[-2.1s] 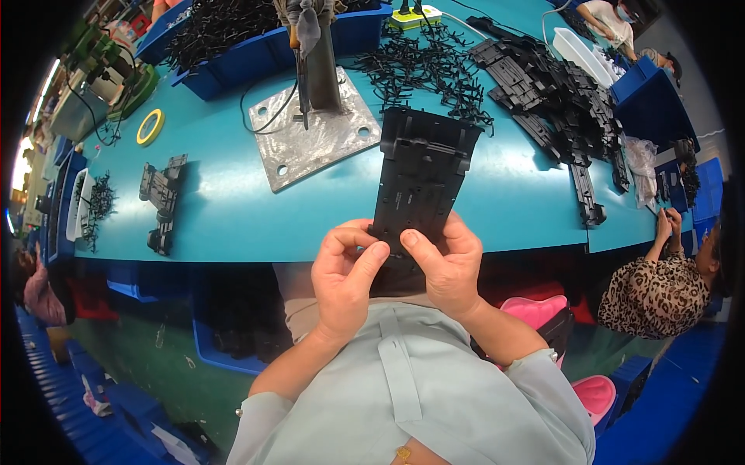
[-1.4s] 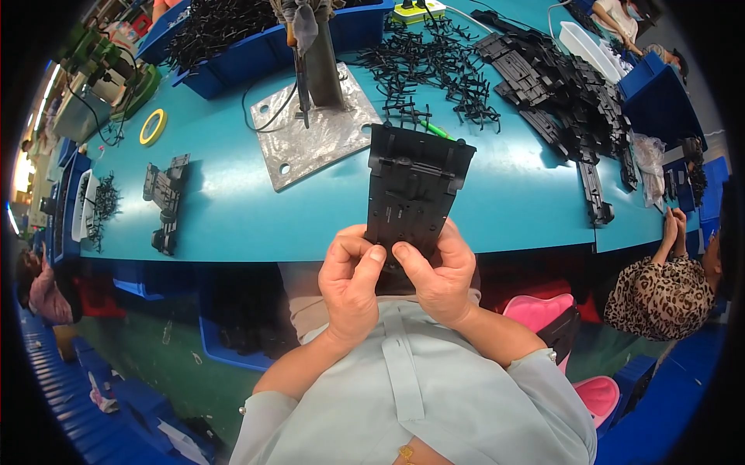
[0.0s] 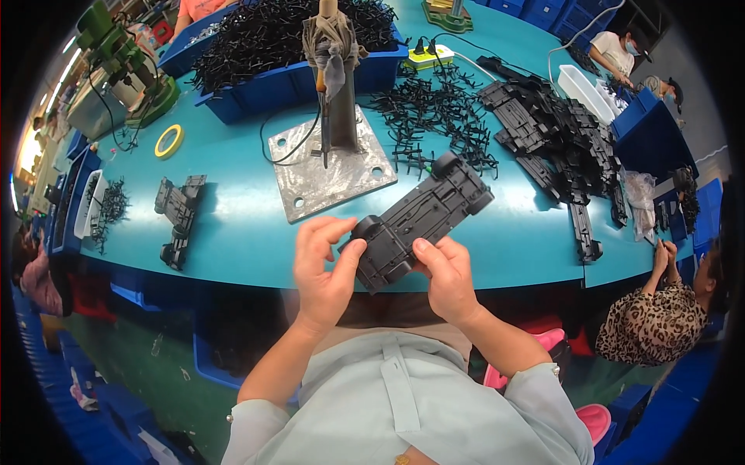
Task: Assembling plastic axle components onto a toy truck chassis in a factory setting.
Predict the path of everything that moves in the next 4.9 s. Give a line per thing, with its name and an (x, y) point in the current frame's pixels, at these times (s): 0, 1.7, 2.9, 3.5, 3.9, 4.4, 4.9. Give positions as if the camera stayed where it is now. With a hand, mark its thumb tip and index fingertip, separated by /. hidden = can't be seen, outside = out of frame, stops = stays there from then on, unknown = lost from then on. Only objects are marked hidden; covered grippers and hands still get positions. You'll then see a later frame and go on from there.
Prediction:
black toy truck chassis: (419, 221) (360, 170) (356, 171) (356, 172) (353, 174) (351, 169) (346, 169)
left hand: (363, 249)/(357, 222) (300, 179)/(322, 176) (296, 173)/(322, 171) (295, 170)/(320, 170) (292, 170)/(314, 169) (291, 166)/(312, 167) (286, 164)/(308, 165)
right hand: (420, 240)/(406, 239) (356, 183)/(336, 187) (352, 181)/(333, 183) (353, 182)/(333, 183) (356, 183)/(340, 186) (351, 178)/(339, 181) (346, 177)/(334, 180)

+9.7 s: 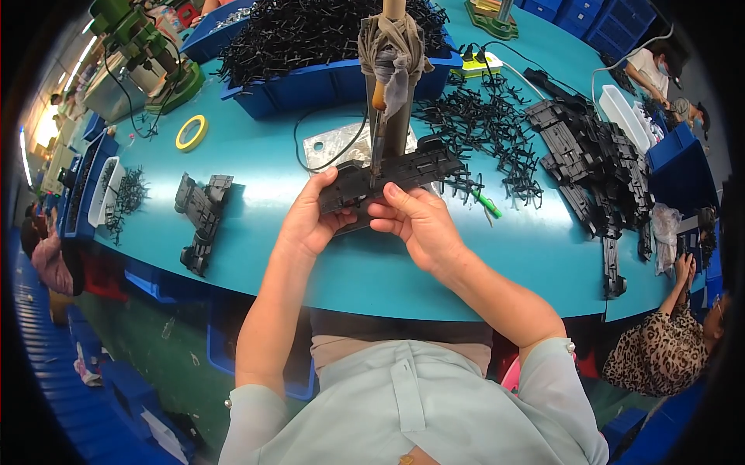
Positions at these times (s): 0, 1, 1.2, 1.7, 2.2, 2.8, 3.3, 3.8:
black toy truck chassis: (390, 176) (390, 178) (393, 193) (405, 299) (392, 313) (406, 335) (406, 331) (401, 321)
left hand: (331, 168)/(345, 173) (330, 168)/(346, 175) (332, 184)/(348, 191) (349, 254)/(371, 242) (367, 266)/(379, 262) (394, 293)/(404, 294) (388, 290)/(400, 287) (392, 278)/(398, 274)
right hand: (391, 183)/(383, 193) (390, 186)/(380, 194) (399, 200)/(393, 210) (425, 283)/(406, 270) (436, 298)/(426, 290) (424, 293)/(434, 297) (422, 290)/(432, 292) (424, 277)/(435, 263)

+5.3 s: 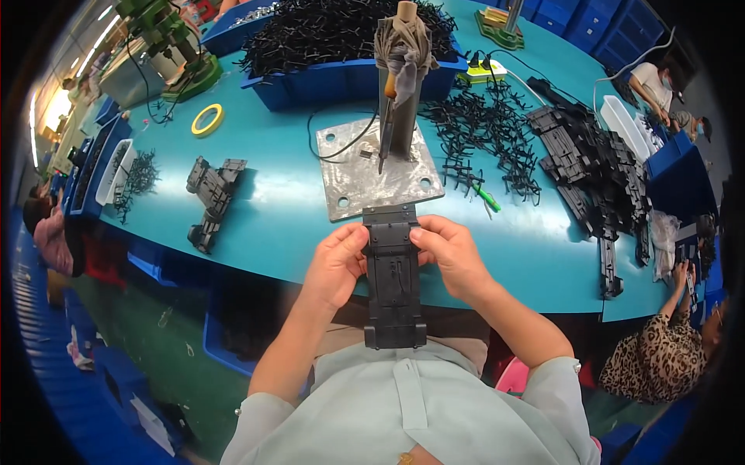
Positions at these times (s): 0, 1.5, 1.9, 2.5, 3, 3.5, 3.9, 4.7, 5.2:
black toy truck chassis: (393, 277) (381, 241) (376, 240) (376, 241) (380, 242) (368, 243) (364, 240) stops
left hand: (360, 226)/(372, 226) (357, 173)/(376, 184) (356, 171)/(382, 182) (356, 170)/(377, 184) (358, 174)/(370, 187) (341, 177)/(359, 183) (337, 174)/(360, 181) (334, 171)/(361, 182) (334, 168)/(369, 180)
right hand: (416, 230)/(404, 230) (418, 186)/(408, 195) (417, 185)/(409, 196) (420, 183)/(410, 198) (421, 185)/(409, 197) (402, 186)/(386, 194) (400, 181)/(383, 194) (397, 175)/(382, 194) (398, 173)/(383, 192)

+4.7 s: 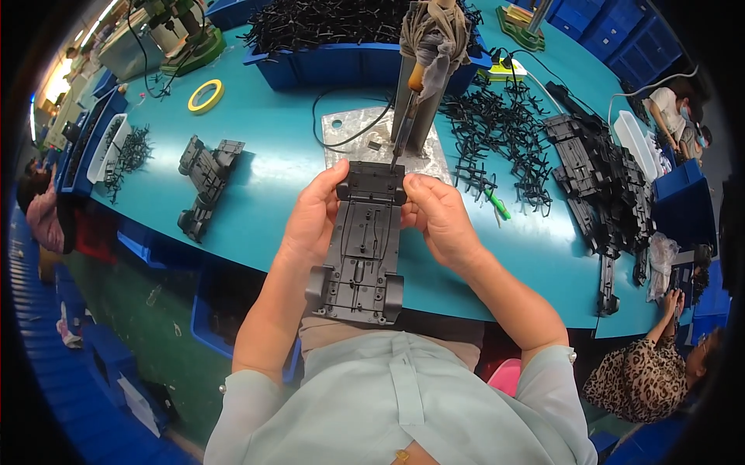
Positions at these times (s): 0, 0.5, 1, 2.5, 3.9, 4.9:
black toy truck chassis: (364, 238) (366, 236) (367, 235) (365, 282) (201, 168) (235, 208)
left hand: (340, 164)/(368, 177) (341, 160)/(377, 177) (343, 158)/(377, 176) (353, 219)/(352, 232) (183, 155)/(194, 149) (219, 179)/(222, 182)
right hand: (410, 175)/(391, 193) (412, 173)/(392, 192) (412, 173)/(394, 194) (386, 220)/(388, 235) (382, 248)/(373, 252) (249, 208)/(259, 181)

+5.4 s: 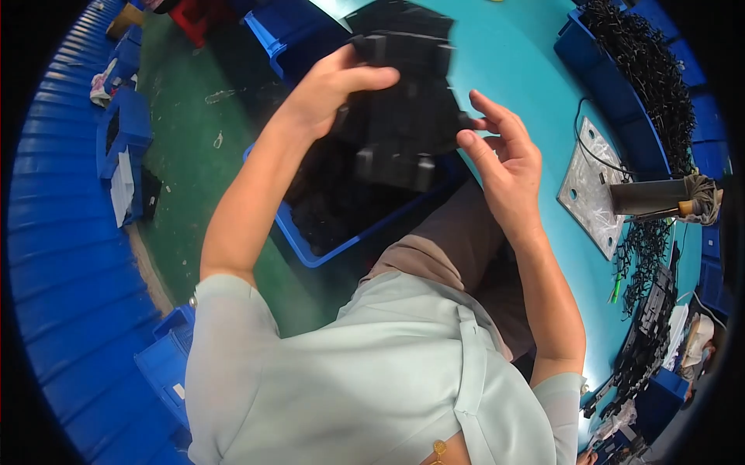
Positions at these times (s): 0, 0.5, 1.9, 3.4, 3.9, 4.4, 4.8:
black toy truck chassis: (402, 110) (302, 216) (318, 216) (321, 207) (305, 219) (357, 262) (357, 262)
stack of black toy truck chassis: (421, 105) (298, 204) (313, 205) hidden hidden hidden hidden
black toy truck chassis: (675, 323) (675, 323) (675, 323) (675, 323) (675, 323) (661, 315) (681, 348)
left hand: (393, 76)/(399, 55) (298, 214)/(285, 208) (325, 232)/(319, 227) (323, 221)/(302, 222) (324, 201)/(318, 199) (418, 206)/(418, 199) (507, 293)/(517, 282)
right hand: (467, 135)/(478, 100) (453, 190)/(450, 171) (448, 226)/(443, 211) (446, 245)/(443, 230) (559, 310)/(551, 300) (634, 330)/(647, 312) (660, 349)/(662, 346)

